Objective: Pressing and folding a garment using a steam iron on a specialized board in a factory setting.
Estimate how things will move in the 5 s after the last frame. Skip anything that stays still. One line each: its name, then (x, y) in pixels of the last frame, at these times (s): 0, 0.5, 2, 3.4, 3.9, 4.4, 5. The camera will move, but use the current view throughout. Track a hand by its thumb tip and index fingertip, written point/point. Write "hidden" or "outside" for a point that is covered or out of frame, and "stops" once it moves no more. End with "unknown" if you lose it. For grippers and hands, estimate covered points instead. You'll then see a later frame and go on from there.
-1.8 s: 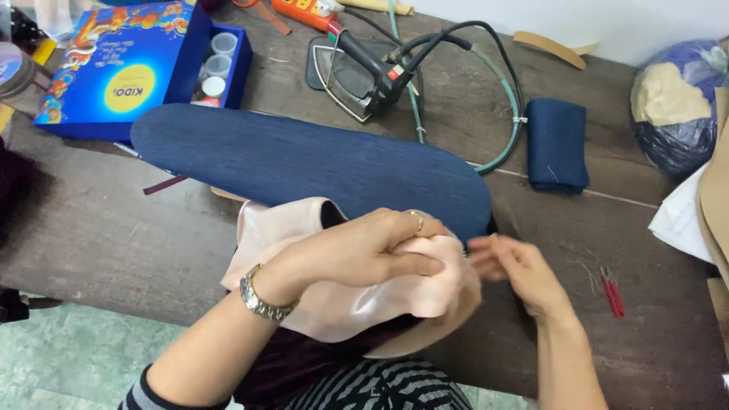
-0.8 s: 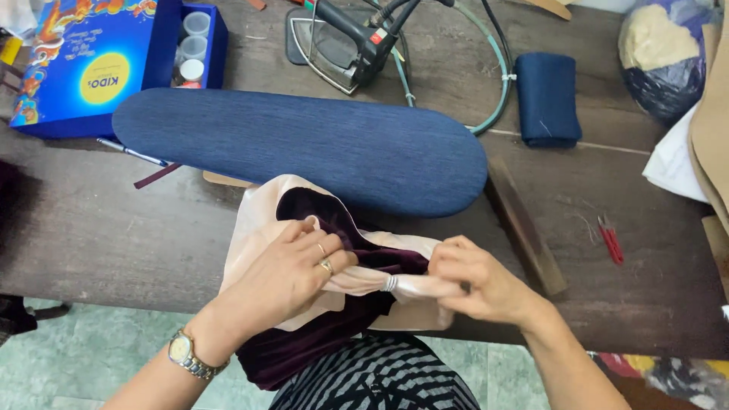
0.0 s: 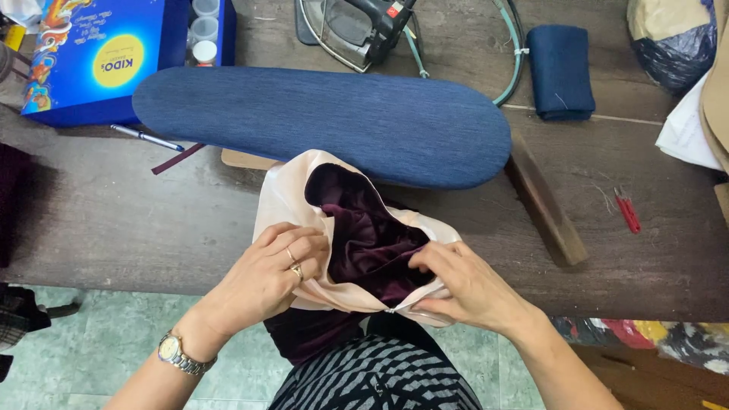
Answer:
burgundy velvet garment with peach satin bow: (351, 262) (360, 262) (456, 209) (458, 186) (465, 168) (457, 172) (442, 169)
left hand: (311, 278)/(307, 275) (330, 289)/(344, 260) (432, 194)/(409, 189) (468, 193)/(467, 180) (470, 182)/(469, 169) (446, 143)/(426, 137) (442, 148)/(427, 137)
right hand: (414, 306)/(408, 267) (450, 289)/(440, 267) (443, 99)/(461, 83) (510, 142)/(505, 138) (539, 110)/(529, 108) (468, 4)/(459, 0) outside

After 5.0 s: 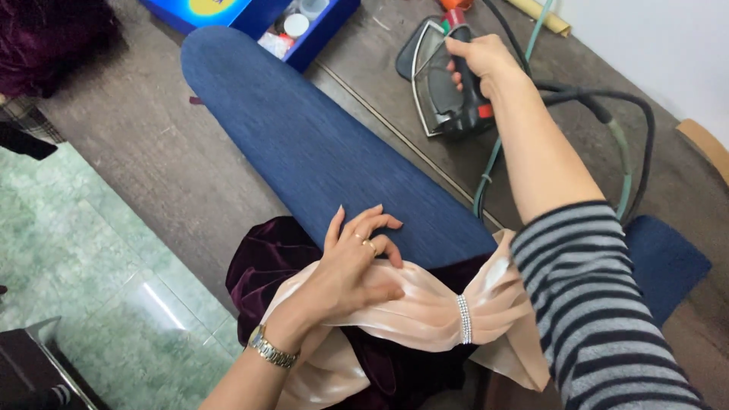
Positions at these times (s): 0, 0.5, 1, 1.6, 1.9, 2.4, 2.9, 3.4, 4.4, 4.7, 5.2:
burgundy velvet garment with peach satin bow: (382, 319) (374, 334) (375, 335) (376, 333) (367, 344) (359, 339) (349, 331) (353, 328) (352, 325) (351, 318) (332, 305)
steam iron with black handle: (453, 80) (634, 247) outside (561, 380) outside outside outside outside outside outside (575, 220)
left hand: (402, 296)/(396, 273) (394, 294)/(393, 274) (487, 272)/(476, 258) (421, 293)/(411, 269) (414, 351)/(431, 333) (406, 344)/(415, 337) (403, 344)/(409, 339) (403, 344)/(410, 339) (401, 342)/(408, 340) (400, 342)/(407, 340) (394, 347)/(390, 338)
right hand: (444, 44)/(455, 56) (672, 186)/(685, 283) outside (559, 396)/(579, 379) outside outside outside outside outside outside (591, 171)/(633, 246)

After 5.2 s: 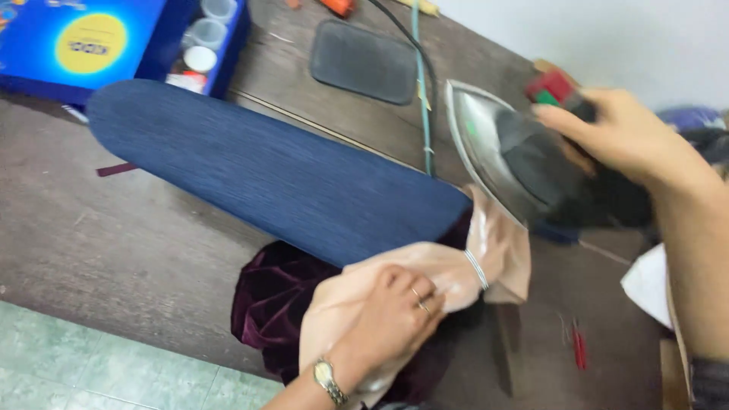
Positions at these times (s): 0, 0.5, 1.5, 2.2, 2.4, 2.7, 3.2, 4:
burgundy velvet garment with peach satin bow: (376, 302) (374, 291) (387, 293) (399, 337) (402, 340) (402, 333) outside outside
steam iron with black handle: (530, 154) (376, 65) (363, 76) stops
left hand: (447, 308)/(438, 303) (439, 295)/(440, 299) (413, 288)/(403, 294) outside (432, 359)/(436, 337) (414, 385)/(411, 349) outside (394, 366)/(404, 368)
right hand: (536, 113)/(582, 156) (355, 36)/(379, 32) (378, 89)/(395, 106) (522, 310)/(524, 309) (480, 297)/(487, 274) (506, 300)/(509, 289) outside (483, 375)/(443, 346)

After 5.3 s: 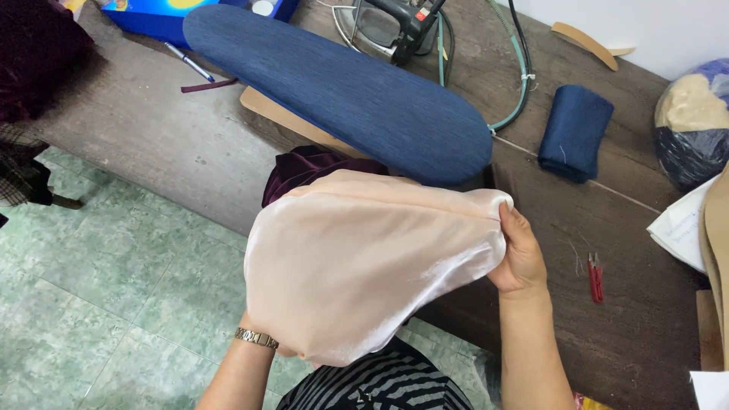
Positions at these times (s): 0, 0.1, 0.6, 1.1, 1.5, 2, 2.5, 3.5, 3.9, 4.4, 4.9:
burgundy velvet garment with peach satin bow: (359, 256) (361, 255) (369, 254) (354, 201) (329, 252) (316, 233) (327, 222) (350, 208) (347, 202) (345, 195) (367, 216)
left hand: (302, 242)/(310, 242) (301, 242)/(309, 242) (288, 240)/(296, 239) (283, 239)/(290, 236) (268, 241)/(274, 238) (237, 218)/(243, 214) (221, 205)/(227, 201) (367, 142)/(367, 137) (364, 134)/(365, 127) (337, 148)/(324, 139) (376, 152)/(379, 144)
right hand: (501, 209)/(486, 201) (501, 209)/(486, 201) (501, 192)/(486, 189) (407, 100)/(396, 97) (434, 138)/(416, 148) (390, 233)/(381, 223) (409, 214)/(407, 206) (444, 183)/(434, 169) (472, 172)/(469, 167) (417, 224)/(437, 230) (456, 203)/(459, 208)

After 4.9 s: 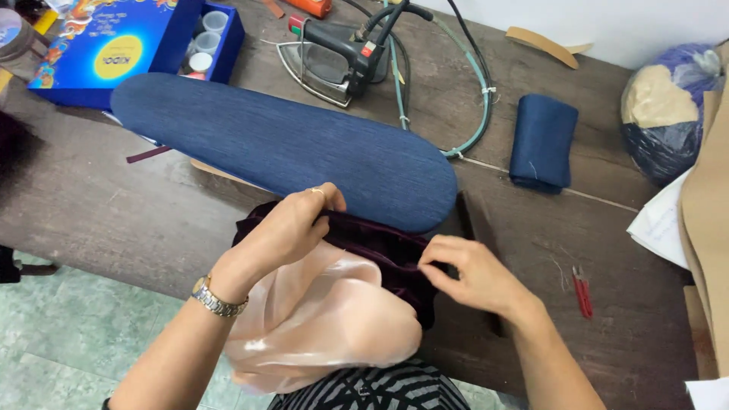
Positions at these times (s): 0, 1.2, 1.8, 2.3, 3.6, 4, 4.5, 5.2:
burgundy velvet garment with peach satin bow: (330, 296) (357, 279) (357, 268) (358, 266) (358, 240) (363, 236) (359, 244) (345, 208)
left hand: (331, 222)/(333, 212) (342, 175)/(337, 161) (388, 236)/(384, 224) (382, 223)/(374, 215) (373, 208)/(387, 196) (405, 227)/(420, 207) (417, 242)/(419, 235) (353, 159)/(342, 149)
right hand: (422, 266)/(426, 271) (451, 204)/(453, 207) (444, 197)/(448, 192) (445, 197)/(447, 191) (428, 217)/(436, 216) (450, 190)/(454, 194) (453, 203)/(459, 200) (326, 45)/(333, 32)

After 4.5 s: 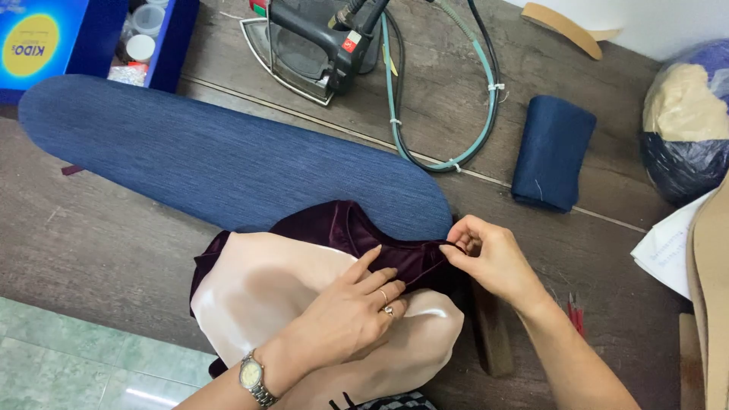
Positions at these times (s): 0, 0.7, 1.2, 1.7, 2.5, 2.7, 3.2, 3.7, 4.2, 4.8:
burgundy velvet garment with peach satin bow: (330, 305) (310, 279) (313, 297) (334, 318) (332, 320) (331, 320) (322, 315) (300, 286) (316, 317) (332, 321)
steam iron with black handle: (305, 48) (296, 47) (344, 58) (504, 226) (445, 233) (471, 245) (461, 145) (311, 44) (315, 59) (315, 59)
dark wooden clapper block: (491, 328) (491, 328) (491, 328) (491, 328) (491, 328) (491, 328) (491, 328) (491, 328) (491, 328) (518, 252)
left hand: (398, 316)/(400, 302) (322, 213)/(310, 191) (323, 217)/(312, 206) (329, 222)/(314, 215) (327, 199)/(314, 201) (328, 201)/(313, 202) (333, 208)/(316, 202) (331, 207)/(313, 206) stops
right hand: (443, 249)/(451, 246) (295, 33)/(305, 12) (310, 19)/(341, 42) (517, 243)/(523, 239) (426, 264)/(468, 239) (460, 278)/(503, 257) (429, 111)/(483, 130) (281, 14)/(303, 28) (473, 191)/(484, 185) (503, 276)/(540, 238)

